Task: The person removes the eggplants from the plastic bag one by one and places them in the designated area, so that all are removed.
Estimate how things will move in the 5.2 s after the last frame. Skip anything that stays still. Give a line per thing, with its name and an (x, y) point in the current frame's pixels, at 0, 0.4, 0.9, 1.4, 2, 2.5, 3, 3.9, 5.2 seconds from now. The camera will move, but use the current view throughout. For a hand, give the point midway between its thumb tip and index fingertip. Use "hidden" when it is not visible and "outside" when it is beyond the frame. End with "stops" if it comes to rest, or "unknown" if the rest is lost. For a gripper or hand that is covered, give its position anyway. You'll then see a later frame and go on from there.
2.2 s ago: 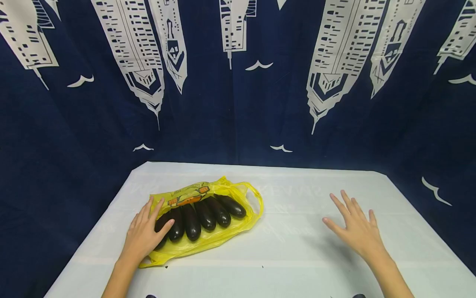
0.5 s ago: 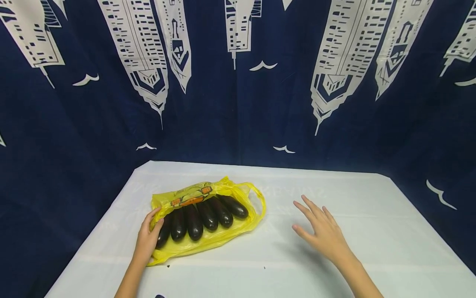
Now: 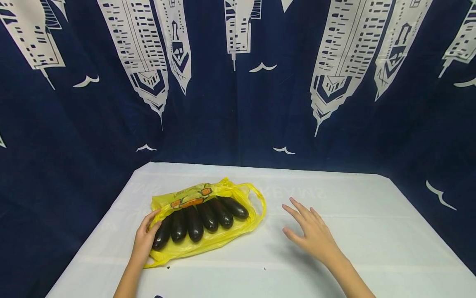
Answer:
right hand: (288, 218) (277, 217) (263, 217) (252, 214) (242, 209) (237, 207) (234, 209) (241, 214) (245, 219)

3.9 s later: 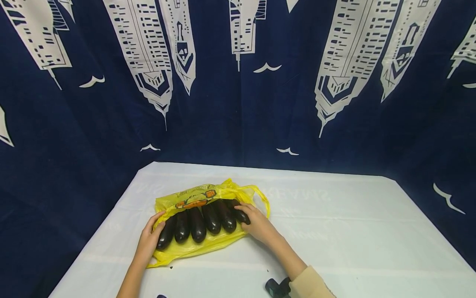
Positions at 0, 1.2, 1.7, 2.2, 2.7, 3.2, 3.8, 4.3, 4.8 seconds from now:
dark purple eggplant: (238, 212) (241, 215) (245, 217) (251, 221) (261, 221) (278, 214) (281, 220) (280, 223) (279, 224)
right hand: (244, 215) (248, 219) (252, 221) (259, 227) (272, 231) (287, 225) (286, 228) (283, 232) (281, 230)

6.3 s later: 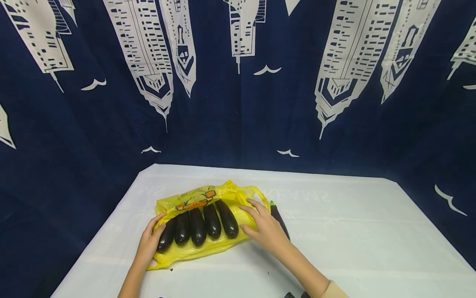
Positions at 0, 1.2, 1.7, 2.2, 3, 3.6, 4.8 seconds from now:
dark purple eggplant: (228, 219) (226, 218) (228, 218) (228, 219) (234, 222) (239, 223) (277, 223)
right hand: (245, 216) (228, 222) (228, 225) (230, 227) (237, 230) (243, 233) (283, 238)

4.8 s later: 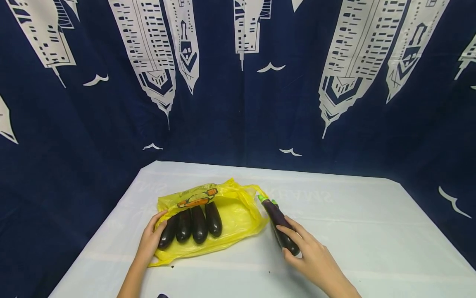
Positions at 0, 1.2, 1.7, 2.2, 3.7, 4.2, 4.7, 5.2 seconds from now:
dark purple eggplant: (280, 223) (296, 223) (295, 226) stops
right hand: (285, 238) (300, 231) (297, 235) (295, 235) (273, 229) (261, 226) (247, 224) (234, 222)

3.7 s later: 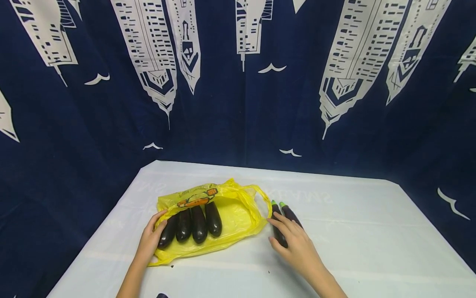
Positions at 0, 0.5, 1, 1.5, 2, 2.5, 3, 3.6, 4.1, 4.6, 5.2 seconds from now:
dark purple eggplant: (213, 219) (213, 219) (213, 219) (213, 219) (213, 219) (213, 219) (213, 220) (215, 219) (217, 220) (223, 221) (231, 223)
right hand: (273, 229) (261, 226) (248, 224) (235, 221) (219, 217) (212, 220) (211, 226) (215, 228) (219, 228) (225, 231) (234, 234)

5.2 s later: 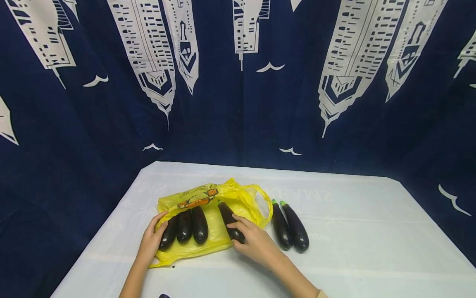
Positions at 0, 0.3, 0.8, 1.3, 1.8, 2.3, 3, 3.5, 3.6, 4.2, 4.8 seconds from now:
dark purple eggplant: (231, 223) (237, 225) (250, 226) (266, 222) (283, 218) (298, 212) (308, 219) (308, 220) (309, 220) (310, 225) (307, 221)
right hand: (234, 234) (241, 236) (254, 240) (272, 238) (289, 232) (304, 225) (315, 227) (315, 232) (315, 233) (316, 234) (303, 227)

